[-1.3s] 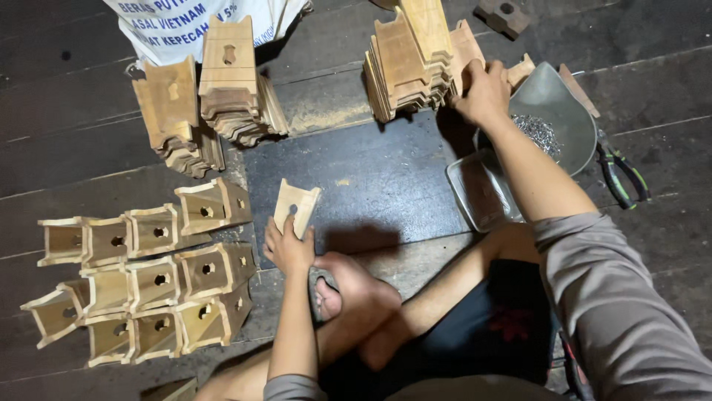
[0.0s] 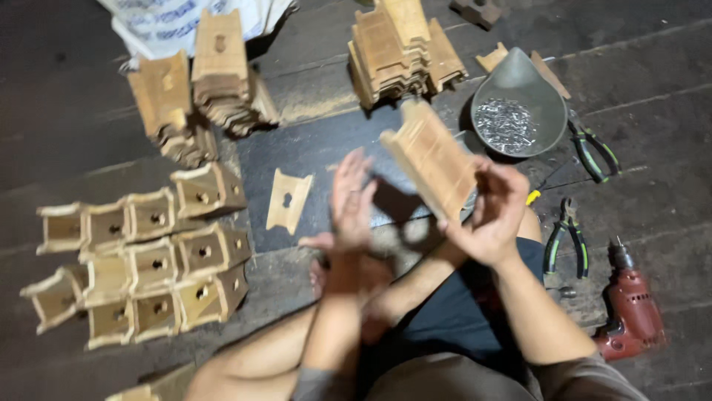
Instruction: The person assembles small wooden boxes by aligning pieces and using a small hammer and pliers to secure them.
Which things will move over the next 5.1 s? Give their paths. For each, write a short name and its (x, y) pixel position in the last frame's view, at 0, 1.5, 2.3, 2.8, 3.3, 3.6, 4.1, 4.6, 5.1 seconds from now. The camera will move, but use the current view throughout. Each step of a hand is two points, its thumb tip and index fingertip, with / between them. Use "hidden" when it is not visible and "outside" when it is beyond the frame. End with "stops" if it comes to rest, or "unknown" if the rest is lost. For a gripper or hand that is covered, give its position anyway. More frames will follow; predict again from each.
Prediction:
wooden panel with keyhole: (288, 200) (290, 196) (340, 185) (380, 184) stops
plain wooden panel: (434, 159) (387, 141) (379, 208) (398, 210) (392, 211) (387, 208) (388, 209) (388, 210) (402, 204)
plain wooden panel: (418, 167) (381, 147) (389, 144) stops
left hand: (359, 194)/(348, 152) (303, 221)/(280, 201) (350, 219)/(336, 201) (376, 213)/(376, 193) (372, 217)/(370, 194) (363, 213)/(355, 204) (361, 218)/(353, 215) (366, 220)/(357, 211) (391, 211)/(388, 202)
right hand: (436, 222)/(495, 168) (397, 168)/(403, 141) (397, 212)/(397, 204) (405, 217)/(406, 188) (409, 206)/(408, 198) (413, 200)/(411, 193) (412, 199)/(414, 197) stops

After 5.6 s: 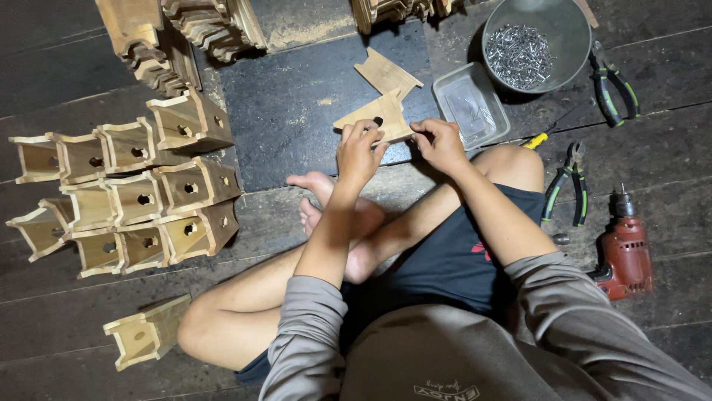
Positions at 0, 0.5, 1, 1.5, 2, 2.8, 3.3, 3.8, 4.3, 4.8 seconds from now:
right hand: (414, 135)/(414, 131) (475, 108)/(478, 98) (477, 137)/(480, 120) (468, 144)/(472, 135) (465, 146)/(469, 137) (465, 147)/(472, 137) (420, 126)/(411, 115) (408, 134)/(392, 128) (405, 123)/(398, 126) (398, 129)/(398, 132)

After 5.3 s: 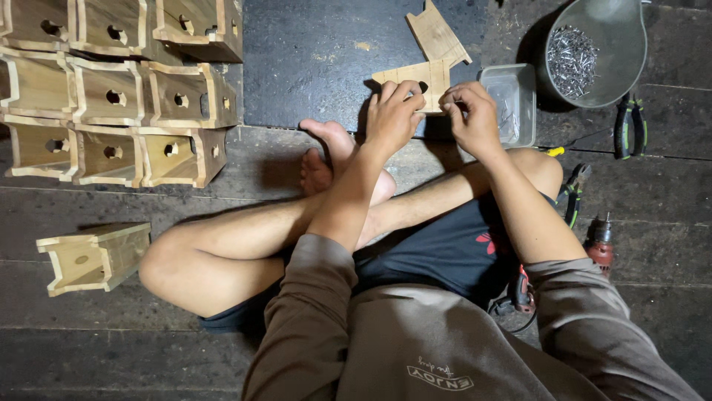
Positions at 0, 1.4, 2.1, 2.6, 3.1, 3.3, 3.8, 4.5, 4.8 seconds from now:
small red-handled hammer: (523, 287) (534, 289) (614, 207) (465, 118) (473, 120) (488, 118) (473, 108) (477, 120) (476, 108)
right hand: (444, 100)/(445, 105) (543, 241)/(559, 232) (576, 218)/(601, 200) (460, 143)/(467, 118) (472, 137)/(479, 119) (478, 151)/(481, 136) (467, 143)/(468, 123) (469, 150)/(470, 133) (471, 148)/(470, 131)

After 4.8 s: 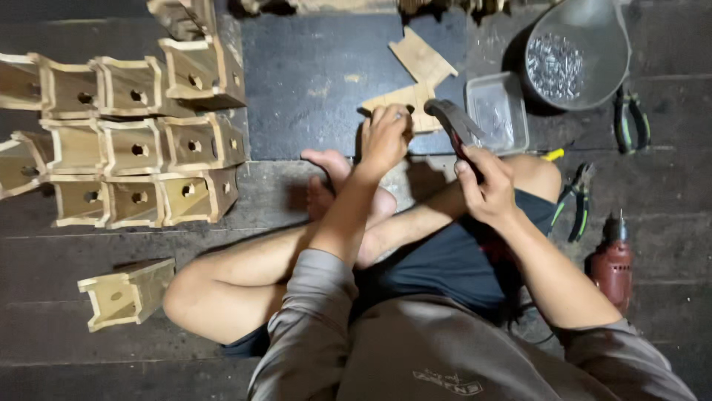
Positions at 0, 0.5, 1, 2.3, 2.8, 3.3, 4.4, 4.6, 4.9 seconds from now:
wooden panel with keyhole: (404, 107) (403, 113) (405, 123) (401, 108) (408, 114) (405, 112) (408, 116) stops
small red-handled hammer: (455, 134) (446, 144) (477, 166) hidden hidden (555, 239) stops
left hand: (404, 142)/(406, 137) (405, 142)/(407, 139) (410, 138)/(411, 133) (384, 134)/(373, 126) (388, 145)/(379, 134) (389, 148)/(379, 137) (384, 148)/(380, 139) (382, 146)/(380, 137) (389, 146)/(381, 137)
right hand: (459, 169)/(457, 154) (456, 166)/(453, 151) (482, 174)/(483, 156) (484, 150)/(484, 140) (505, 118)/(503, 118) (394, 135)/(397, 136) (391, 140)/(390, 139) (389, 139)/(392, 140) (460, 146)/(462, 135)

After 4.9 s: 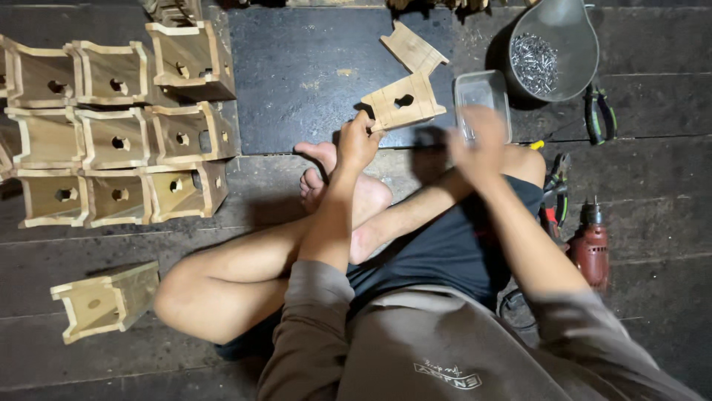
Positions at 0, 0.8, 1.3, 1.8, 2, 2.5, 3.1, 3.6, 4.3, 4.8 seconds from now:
small red-handled hammer: (550, 217) (545, 218) (589, 193) (418, 135) (424, 128) (409, 136) (433, 137) (410, 140) (506, 172) (541, 247)
right hand: (456, 128)/(458, 117) (530, 223)/(554, 204) (565, 196)/(592, 181) (423, 159)/(422, 142) (427, 152)/(425, 134) (421, 156)/(416, 143) (428, 162)/(422, 154) (421, 157)/(415, 147) (502, 180)/(504, 164) (548, 222)/(559, 217)

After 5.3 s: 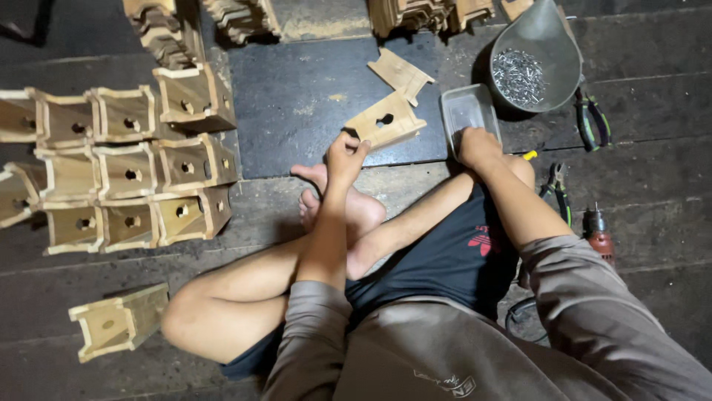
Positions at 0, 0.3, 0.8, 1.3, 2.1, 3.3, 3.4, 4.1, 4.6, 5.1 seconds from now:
small red-handled hammer: hidden hidden hidden hidden hidden hidden hidden (528, 271) (541, 248) (454, 160)
left hand: (369, 142)/(360, 141) (371, 144)/(362, 142) (370, 144)/(361, 142) (370, 144)/(360, 143) (371, 144)/(362, 143) (378, 142)/(361, 141) (380, 142)/(361, 138) (383, 141)/(373, 128) stops
right hand: (463, 149)/(467, 145) (459, 152)/(468, 133) (461, 133)/(462, 125) (474, 128)/(476, 129) (398, 137)/(399, 136) (393, 145)/(390, 143) (394, 143)/(393, 143) (541, 201)/(547, 189) (536, 246)/(545, 250) (473, 178)/(474, 156)

